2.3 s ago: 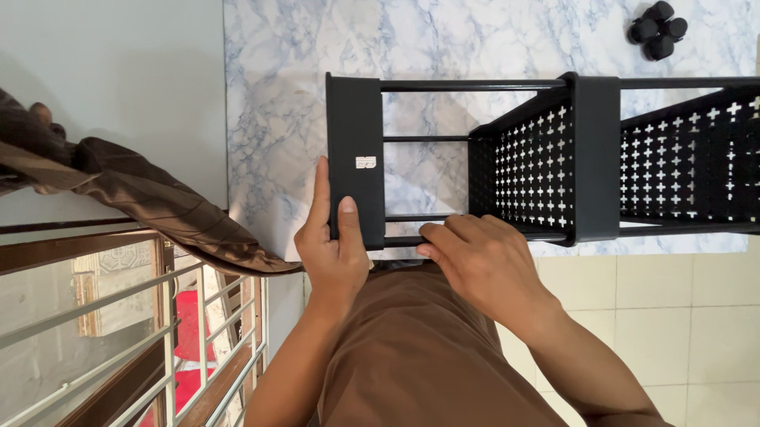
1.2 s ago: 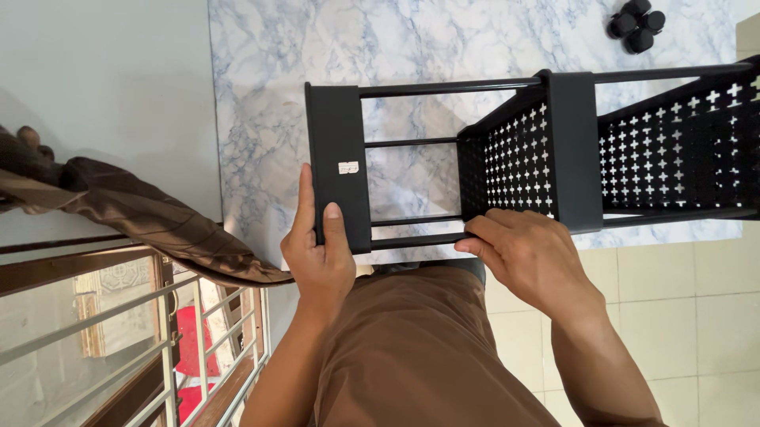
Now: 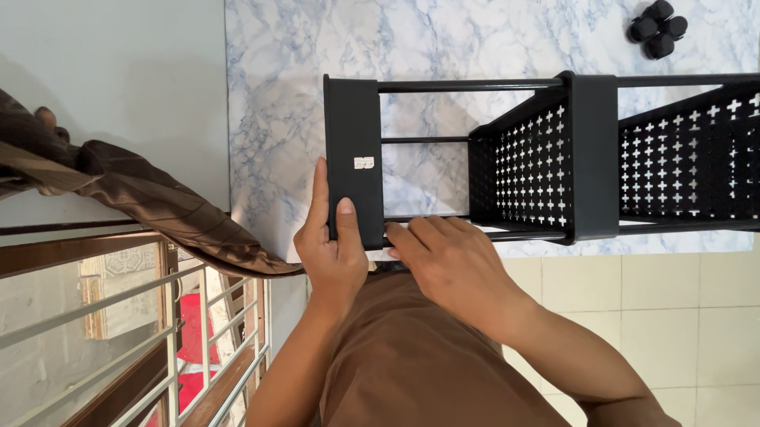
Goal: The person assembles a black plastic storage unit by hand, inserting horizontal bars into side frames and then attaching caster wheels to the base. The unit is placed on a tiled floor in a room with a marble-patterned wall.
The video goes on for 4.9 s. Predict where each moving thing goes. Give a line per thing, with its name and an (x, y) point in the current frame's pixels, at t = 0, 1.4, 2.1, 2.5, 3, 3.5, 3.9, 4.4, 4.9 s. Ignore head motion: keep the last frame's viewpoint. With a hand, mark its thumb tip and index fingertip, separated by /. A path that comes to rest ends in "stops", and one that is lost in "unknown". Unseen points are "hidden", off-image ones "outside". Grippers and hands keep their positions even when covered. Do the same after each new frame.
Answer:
right hand: (393, 252)/(395, 232) (474, 241)/(495, 237) (391, 255)/(394, 234) (388, 246)/(400, 241) (422, 246)/(436, 238) (462, 247)/(471, 222) (487, 245)/(503, 240) (408, 263)/(414, 237) (388, 254)/(395, 246)

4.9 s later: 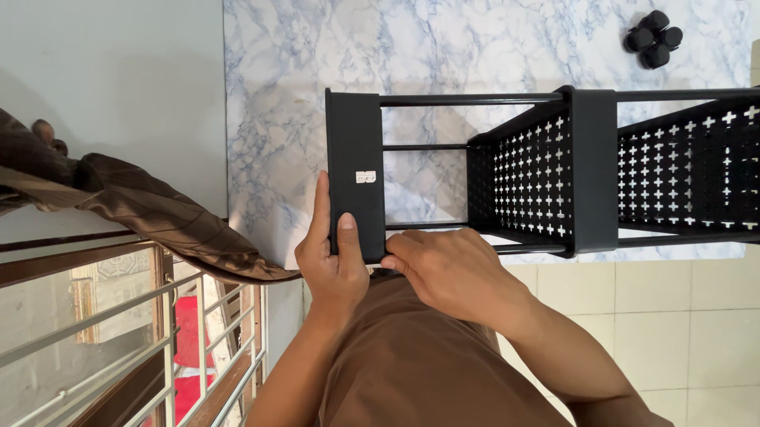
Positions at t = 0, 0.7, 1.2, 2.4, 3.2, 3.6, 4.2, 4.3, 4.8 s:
right hand: (389, 262)/(396, 253) (425, 260)/(430, 243) (438, 271)/(435, 238) (479, 250)/(504, 251) (397, 272)/(400, 248) (388, 258)/(394, 251) (415, 259)/(414, 243) (415, 260)/(414, 244) (455, 258)/(463, 238)

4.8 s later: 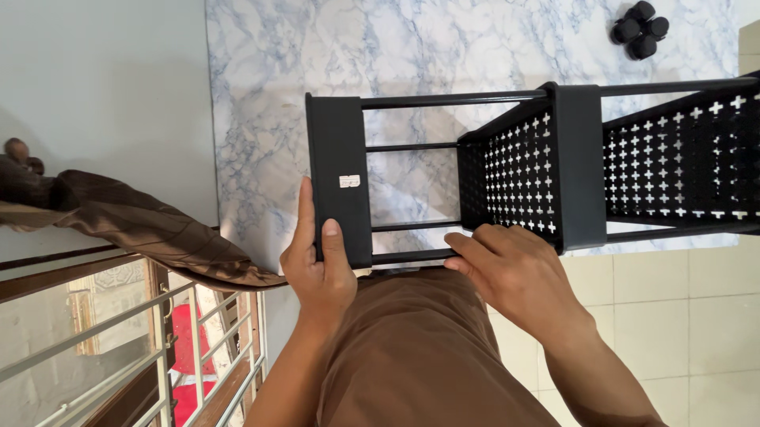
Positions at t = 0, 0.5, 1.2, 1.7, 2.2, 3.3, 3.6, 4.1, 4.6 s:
black plastic tiered storage rack: (568, 167) (567, 166) (554, 164) (541, 156) (559, 177) (522, 215) (513, 220) (507, 221) (501, 219)
left hand: (328, 219)/(303, 179) (325, 219)/(300, 179) (336, 251)/(333, 237) (332, 256)/(333, 246) (350, 279)/(342, 265) (333, 262)/(334, 270) (333, 261)/(333, 272) (338, 266)/(330, 271) (373, 363)/(343, 333)
right hand: (445, 261)/(452, 240) (458, 261)/(456, 233) (553, 278)/(550, 276) (494, 250)/(541, 216) (528, 246)/(580, 215) (485, 225)/(512, 187) (482, 223)/(507, 188) (483, 226)/(506, 183) (519, 331)/(524, 264)

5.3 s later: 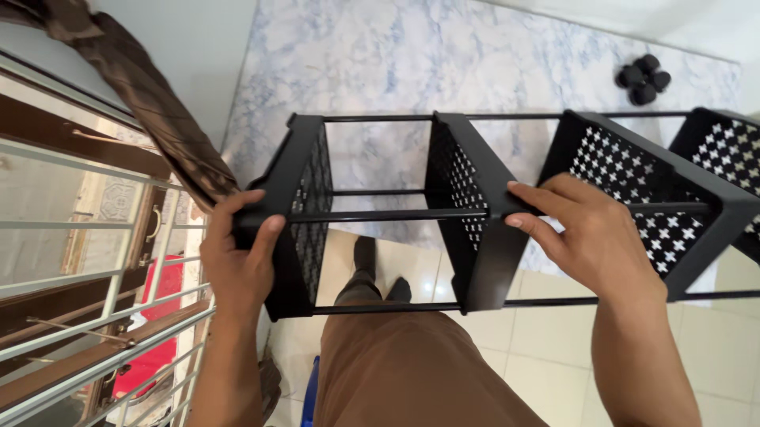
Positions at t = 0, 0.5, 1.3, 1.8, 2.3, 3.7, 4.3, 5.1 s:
black plastic tiered storage rack: (499, 211) (472, 160) (463, 140) (471, 128) (472, 126) (481, 135) (489, 137) (473, 132)
left hand: (279, 216)/(256, 196) (252, 156)/(259, 157) (282, 127)/(298, 128) (287, 126)/(313, 114) (288, 126)/(302, 108) (284, 139)/(287, 126) stops
right hand: (507, 220)/(514, 182) (386, 182)/(374, 145) (320, 190)/(343, 181) (319, 187)/(344, 178) (320, 184)/(346, 171) (338, 175)/(345, 152) (364, 170)/(374, 143) (405, 166)/(428, 152)

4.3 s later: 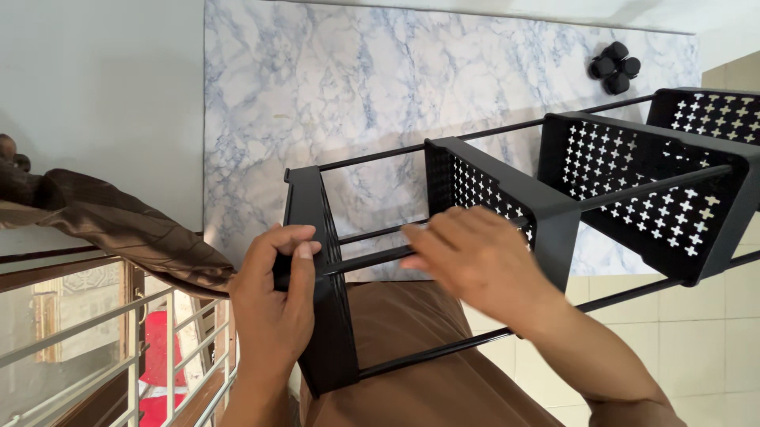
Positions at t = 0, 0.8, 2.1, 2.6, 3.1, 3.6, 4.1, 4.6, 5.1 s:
black plastic tiered storage rack: (532, 216) (516, 214) (510, 216) (518, 212) (527, 208) (510, 217) stops
right hand: (404, 265)/(409, 236) (442, 248)/(463, 229) (387, 270)/(389, 247) (392, 265)/(393, 240) (445, 246)/(453, 227) (433, 254)/(433, 234) (347, 289)/(350, 261) (342, 276)/(353, 265) (379, 276)/(373, 247)

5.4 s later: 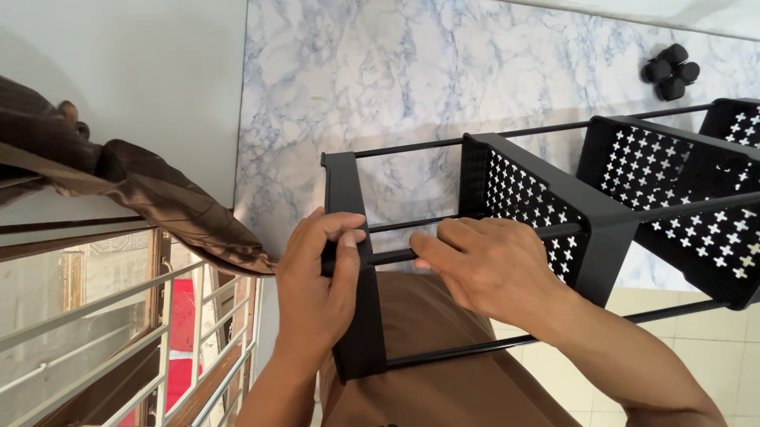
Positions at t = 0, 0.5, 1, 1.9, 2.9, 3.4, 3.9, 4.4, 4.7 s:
left hand: (346, 233)/(354, 220) (343, 236)/(349, 219) (341, 234)/(349, 219) (358, 235)/(346, 245) stops
right hand: (419, 260)/(421, 242) (444, 259)/(448, 223) (453, 251)/(468, 227) (472, 268)/(483, 235) (376, 275)/(387, 264) (405, 277)/(402, 255) (412, 275)/(406, 248) (461, 259)/(471, 241) (461, 259)/(466, 234)

